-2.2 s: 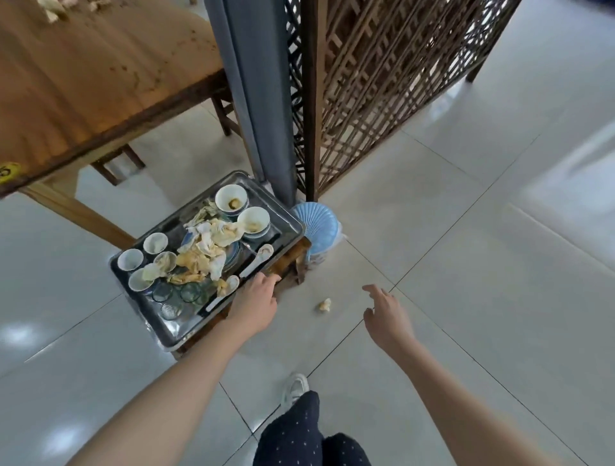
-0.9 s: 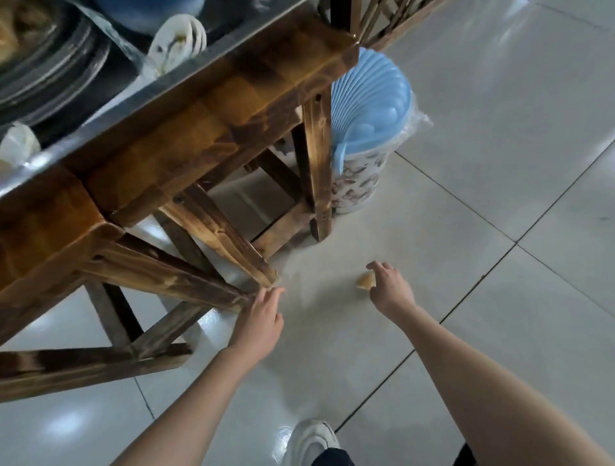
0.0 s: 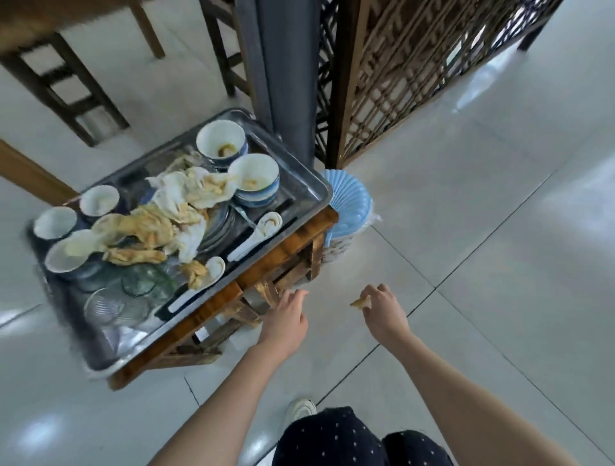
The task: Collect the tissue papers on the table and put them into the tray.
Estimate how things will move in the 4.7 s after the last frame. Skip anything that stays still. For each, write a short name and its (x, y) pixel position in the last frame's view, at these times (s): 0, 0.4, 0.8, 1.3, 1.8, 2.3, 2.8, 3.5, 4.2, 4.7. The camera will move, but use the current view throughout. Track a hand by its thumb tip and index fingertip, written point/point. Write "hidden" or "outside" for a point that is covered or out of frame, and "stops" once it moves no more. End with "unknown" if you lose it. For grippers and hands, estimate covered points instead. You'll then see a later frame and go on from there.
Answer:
small yellowish tissue wad: (360, 303) (356, 279) (35, 74) hidden hidden hidden hidden hidden hidden hidden
left hand: (301, 311)/(307, 289) (207, 301)/(211, 264) outside outside outside outside outside outside outside outside
right hand: (372, 306)/(361, 295) (376, 291)/(358, 276) (196, 171)/(185, 151) (31, 25)/(35, 3) outside outside outside outside outside outside

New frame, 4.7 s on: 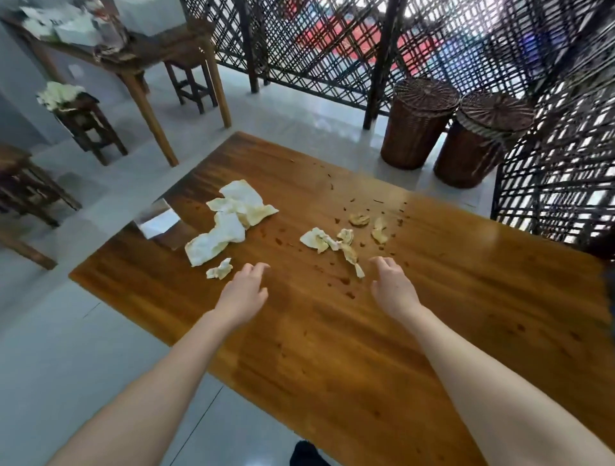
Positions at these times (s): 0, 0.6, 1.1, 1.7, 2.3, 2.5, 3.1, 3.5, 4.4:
long twisted stained tissue: (350, 252) (345, 240) (339, 245) (365, 271) (394, 293) (400, 288) (416, 303) (396, 269) (372, 256)
crumpled white stained tissue: (318, 240) (318, 240) (318, 240) (327, 243) (340, 236) (361, 218) (373, 226) (355, 204) (315, 195)
curled brown tissue wad: (359, 220) (359, 220) (359, 220) (359, 220) (359, 220) (364, 218) (354, 215) (348, 212) (308, 207)
left hand: (266, 282)/(268, 260) (279, 240)/(283, 224) (287, 225)/(293, 212) (320, 241)/(332, 225) (335, 234)/(341, 231) (353, 216)/(361, 210) (363, 225)/(371, 217) (345, 208)/(352, 197) (307, 202)/(314, 190)
right hand: (379, 282)/(371, 258) (350, 254)/(345, 232) (349, 250)/(338, 234) (373, 243)/(363, 238) (402, 261)/(396, 258) (409, 255)/(403, 252) (425, 271)/(420, 268) (404, 239)/(398, 237) (374, 229)/(372, 224)

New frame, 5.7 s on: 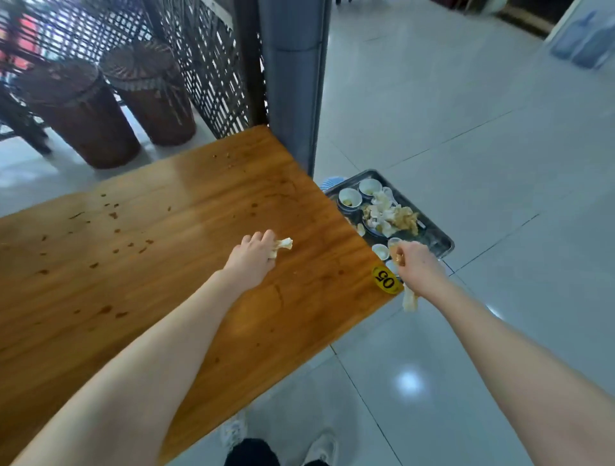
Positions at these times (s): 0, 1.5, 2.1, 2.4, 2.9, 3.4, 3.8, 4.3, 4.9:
long twisted stained tissue: (409, 299) (437, 202) hidden hidden hidden hidden hidden hidden hidden
crumpled white stained tissue: (283, 245) (385, 177) (396, 183) (396, 183) hidden hidden hidden hidden hidden
twisted brownish tissue: (397, 254) (421, 185) (404, 185) (404, 185) hidden hidden hidden hidden hidden
left hand: (273, 254)/(272, 240) (380, 184)/(376, 177) (401, 198)/(381, 173) (379, 185)/(367, 174) (349, 185)/(337, 175) (275, 292)/(253, 276) (200, 385)/(168, 371) outside outside
right hand: (406, 263)/(400, 261) (427, 184)/(423, 183) (406, 190)/(396, 171) (408, 181)/(400, 173) (386, 165)/(377, 154) (322, 240)/(305, 215) (255, 293)/(231, 269) (104, 336)/(64, 318) outside

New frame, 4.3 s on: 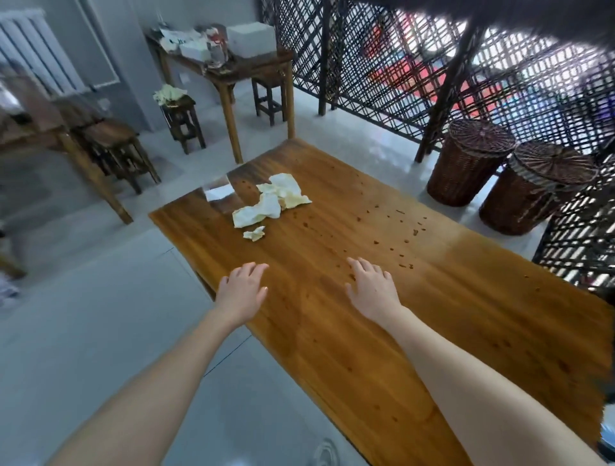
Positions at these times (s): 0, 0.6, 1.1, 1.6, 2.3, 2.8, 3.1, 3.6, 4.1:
large oblong white tissue: (257, 210) (257, 210) (257, 210) (257, 210) (261, 209) (310, 214) (318, 223) (301, 216) (286, 218)
large yellow-stained white tissue: (284, 190) (284, 190) (284, 190) (284, 190) (284, 190) (283, 192) (286, 198) (277, 198) (261, 187)
left hand: (267, 283)/(266, 261) (199, 235)/(201, 219) (198, 216)/(202, 203) (216, 201)/(221, 191) (241, 189)/(249, 182) (269, 203)/(293, 185) (274, 206)/(295, 203) (274, 195)/(286, 193) (262, 185)/(274, 177)
right hand: (348, 283)/(350, 255) (276, 242)/(276, 219) (250, 244)/(248, 216) (254, 237)/(245, 206) (263, 210)/(257, 206) (308, 218)/(304, 211) (313, 229)/(311, 220) (298, 221)/(294, 213) (283, 220)/(282, 213)

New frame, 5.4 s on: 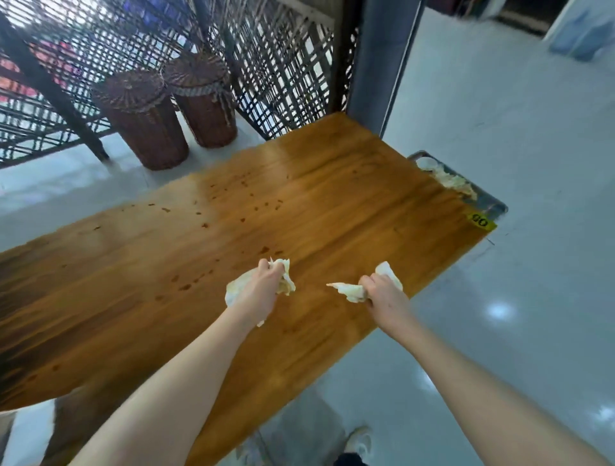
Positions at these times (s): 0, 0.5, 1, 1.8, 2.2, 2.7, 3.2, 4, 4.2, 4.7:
large oblong white tissue: (364, 284) (460, 268) (499, 234) (503, 187) (488, 178) (480, 191) (472, 190) stops
large yellow-stained white tissue: (260, 284) (348, 255) (403, 217) (433, 174) (444, 174) (447, 191) (442, 189) stops
left hand: (265, 290)/(278, 278) (364, 256)/(373, 248) (422, 215)/(431, 207) (451, 166)/(457, 156) (462, 161)/(463, 153) (467, 177)/(458, 168) (469, 186)/(451, 171) (449, 166)/(446, 156) (441, 168)/(438, 159) (417, 191)/(404, 176)
right hand: (369, 294)/(362, 293) (470, 277)/(465, 268) (515, 236)/(506, 228) (518, 178)/(510, 174) (507, 170)/(500, 167) (493, 182)/(487, 178) (483, 187)/(471, 177) (496, 170)/(483, 163) (489, 169)/(476, 159) (461, 181)/(447, 164)

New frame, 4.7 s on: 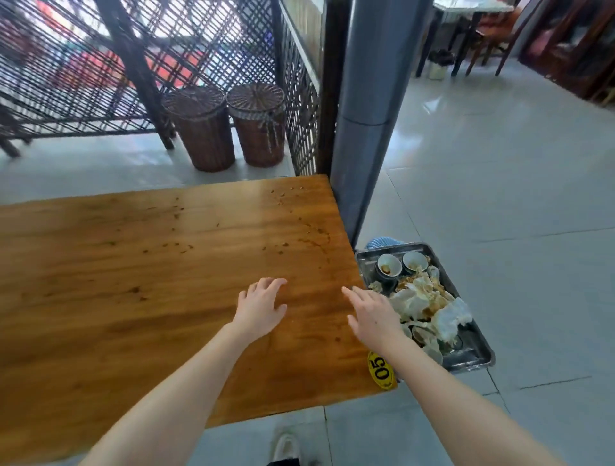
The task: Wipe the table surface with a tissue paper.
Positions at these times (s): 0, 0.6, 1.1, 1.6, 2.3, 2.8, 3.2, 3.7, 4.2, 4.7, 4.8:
left hand: (286, 300)/(285, 276) (122, 405)/(106, 373) outside outside outside outside outside outside outside outside outside
right hand: (348, 311)/(344, 281) (199, 363)/(183, 336) outside outside outside outside outside outside outside outside outside

